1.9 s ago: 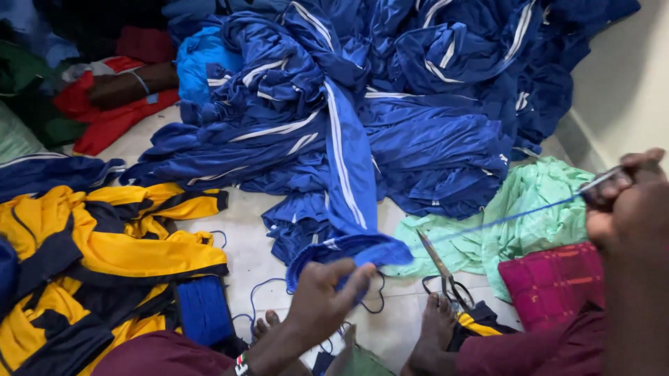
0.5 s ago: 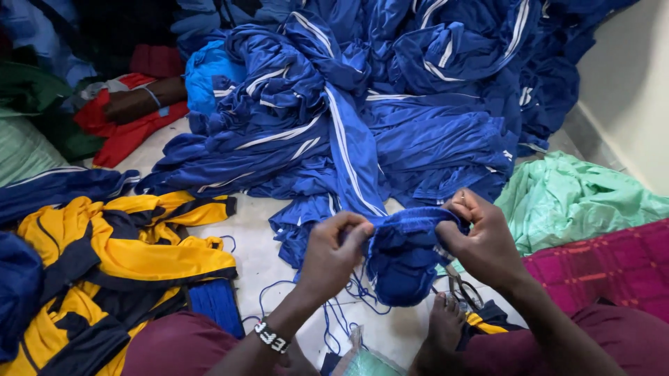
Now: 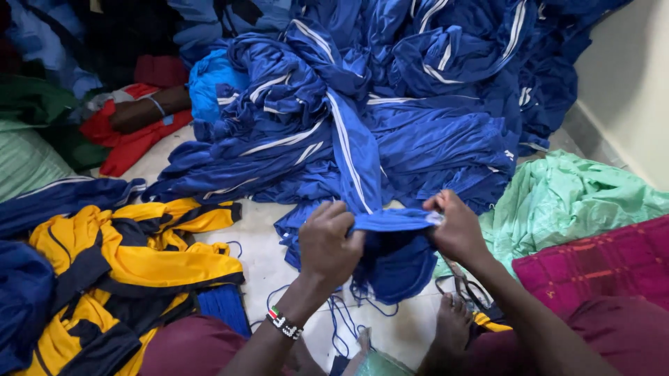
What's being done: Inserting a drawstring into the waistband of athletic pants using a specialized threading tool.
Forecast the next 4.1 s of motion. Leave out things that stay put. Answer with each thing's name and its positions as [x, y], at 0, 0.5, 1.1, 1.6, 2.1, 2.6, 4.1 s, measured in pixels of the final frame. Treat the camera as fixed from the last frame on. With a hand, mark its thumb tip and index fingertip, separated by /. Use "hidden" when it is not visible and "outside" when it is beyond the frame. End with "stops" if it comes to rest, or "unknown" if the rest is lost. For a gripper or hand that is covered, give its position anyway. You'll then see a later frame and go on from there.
blue athletic pants with white stripes: [389, 238] [385, 232] [384, 295] [460, 320] [415, 270] [414, 260] [396, 262]
metal scissors: [462, 284] [462, 284] [462, 284] [462, 284] [464, 261] [469, 260] [345, 276]
blue drawstring cord: [343, 313] [343, 313] [343, 313] [343, 313] [350, 288] [352, 283] [338, 299]
left hand: [358, 227]/[350, 237] [309, 191]/[310, 193] [283, 199]/[290, 200] [397, 218]/[402, 234] [352, 247]/[361, 255] [353, 247]/[362, 259] [318, 263]/[324, 277]
right hand: [428, 219]/[427, 212] [456, 297]/[463, 290] [497, 334]/[506, 325] [584, 346]/[597, 334] [468, 291]/[485, 283] [467, 292]/[489, 282] [369, 283]/[369, 304]

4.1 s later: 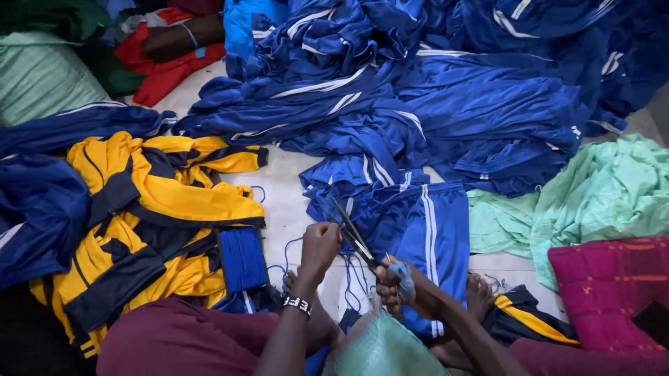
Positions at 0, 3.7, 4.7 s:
metal scissors: [363, 249] [522, 254] [522, 254]
flat spool of blue cord: [243, 257] [251, 260] [292, 25]
blue drawstring cord: [350, 266] [401, 317] outside
left hand: [335, 228]/[340, 243] [227, 263]/[212, 261] [253, 89]/[243, 38]
right hand: [386, 257]/[382, 278] [299, 269]/[286, 280] [330, 277]/[306, 278]

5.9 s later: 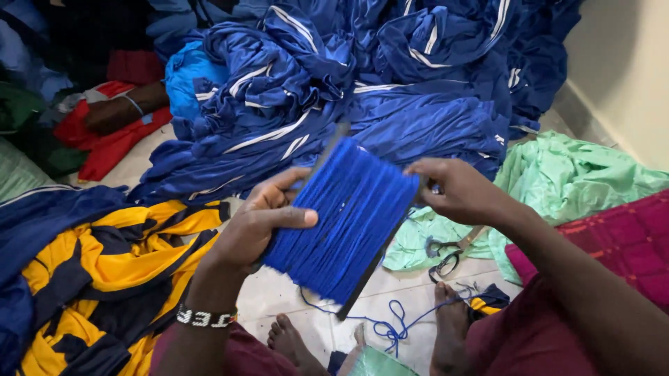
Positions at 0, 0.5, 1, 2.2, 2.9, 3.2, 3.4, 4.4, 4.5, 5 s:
flat spool of blue cord: [340, 219] [364, 185] [364, 164] [357, 160] [401, 113] [367, 185] [361, 149] [365, 110] [405, 157] [375, 189]
left hand: [318, 219]/[325, 176] [351, 177]/[353, 169] [319, 146]/[329, 164] [335, 159]/[314, 130] [315, 147]/[311, 147] [346, 162]/[340, 170] [348, 167]/[344, 156] [339, 166]/[335, 152] [348, 171]/[355, 164] [325, 152]/[335, 180]
right hand: [417, 193]/[409, 189] [426, 139]/[404, 156] [405, 173]/[397, 178] [423, 143]/[421, 133] [426, 162]/[426, 166] [421, 164]/[410, 149] [430, 140]/[432, 131] [444, 126]/[419, 142] [462, 116]/[417, 159] [412, 178]/[387, 175]

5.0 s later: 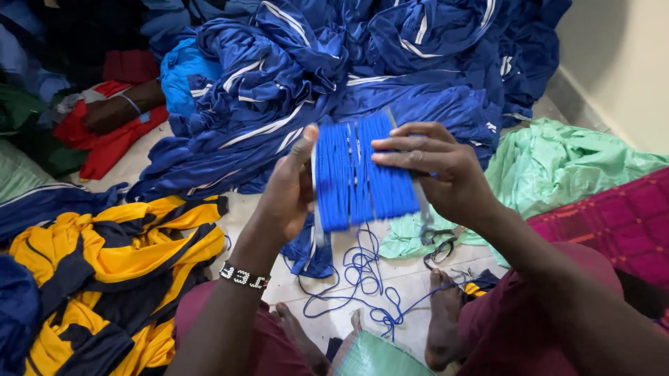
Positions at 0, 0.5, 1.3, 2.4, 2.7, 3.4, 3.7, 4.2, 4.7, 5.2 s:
flat spool of blue cord: [366, 172] [375, 152] [348, 139] [387, 169] [406, 127] [379, 168] [405, 122] [366, 183] [359, 197] [373, 219]
left hand: [316, 137]/[327, 166] [345, 162]/[362, 153] [328, 153]/[319, 139] [344, 175]/[354, 154] [308, 158]/[319, 130] [336, 161]/[352, 153] [313, 165]/[332, 135] [326, 159]/[326, 171] [337, 170]/[322, 126] [289, 145]/[304, 147]
right hand: [402, 161]/[377, 158] [424, 122]/[407, 158] [411, 132]/[401, 126] [422, 136]/[401, 172] [424, 136]/[424, 141] [433, 130]/[414, 163] [426, 146]/[439, 143] [400, 158]/[388, 159] [404, 158]/[396, 197] [396, 211]/[415, 221]

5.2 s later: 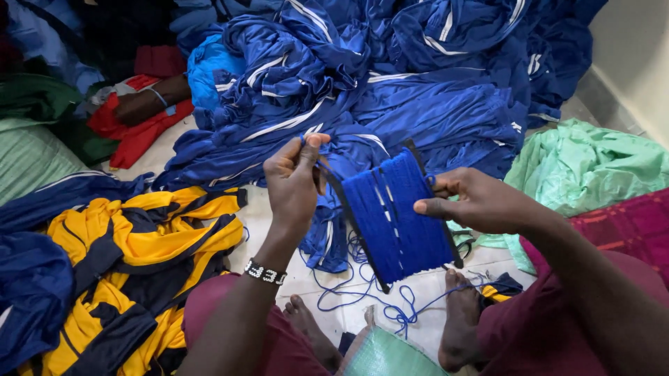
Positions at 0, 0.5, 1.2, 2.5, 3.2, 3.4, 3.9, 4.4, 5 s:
flat spool of blue cord: [397, 217] [430, 169] [400, 133] [417, 159] [411, 177] [431, 144] [365, 143] [409, 153] [375, 154]
left hand: [318, 139]/[332, 142] [358, 196]/[344, 220] [372, 164]/[367, 143] [328, 146]/[355, 175] [381, 173]/[396, 158] [329, 156]/[339, 133] [336, 160]/[342, 163] [334, 174]/[343, 152] [325, 178]/[337, 172]
right hand: [421, 210]/[440, 222] [444, 193]/[446, 195] [468, 135]/[467, 117] [441, 168]/[444, 159] [442, 155]/[438, 177] [450, 162]/[447, 170] [443, 160]/[417, 130] [437, 167]/[442, 181] [439, 150]/[420, 169]

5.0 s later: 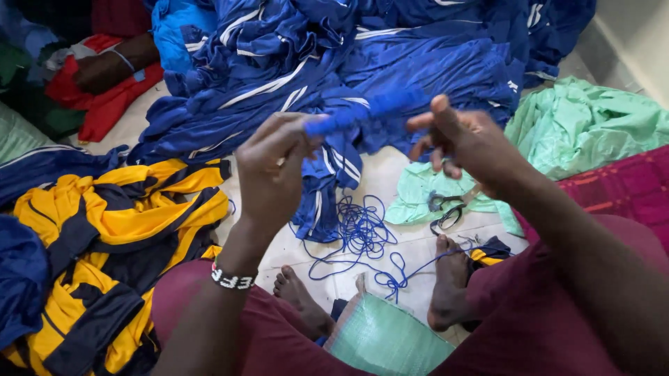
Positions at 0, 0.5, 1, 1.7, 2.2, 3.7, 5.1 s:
flat spool of blue cord: [366, 111] [408, 137] [372, 149] [412, 132] [399, 124] [396, 180] [429, 154]
left hand: [310, 141]/[322, 133] [298, 110]/[325, 146] [337, 156]/[353, 143] [309, 116]/[330, 147] [335, 128]/[358, 113] [349, 142]/[310, 64] [410, 161]/[409, 155]
right hand: [439, 103]/[417, 127] [433, 135]/[421, 115] [444, 104]/[405, 131] [427, 129]/[428, 114] [460, 83]/[428, 122] [414, 161]/[416, 154] [430, 99]/[418, 123]

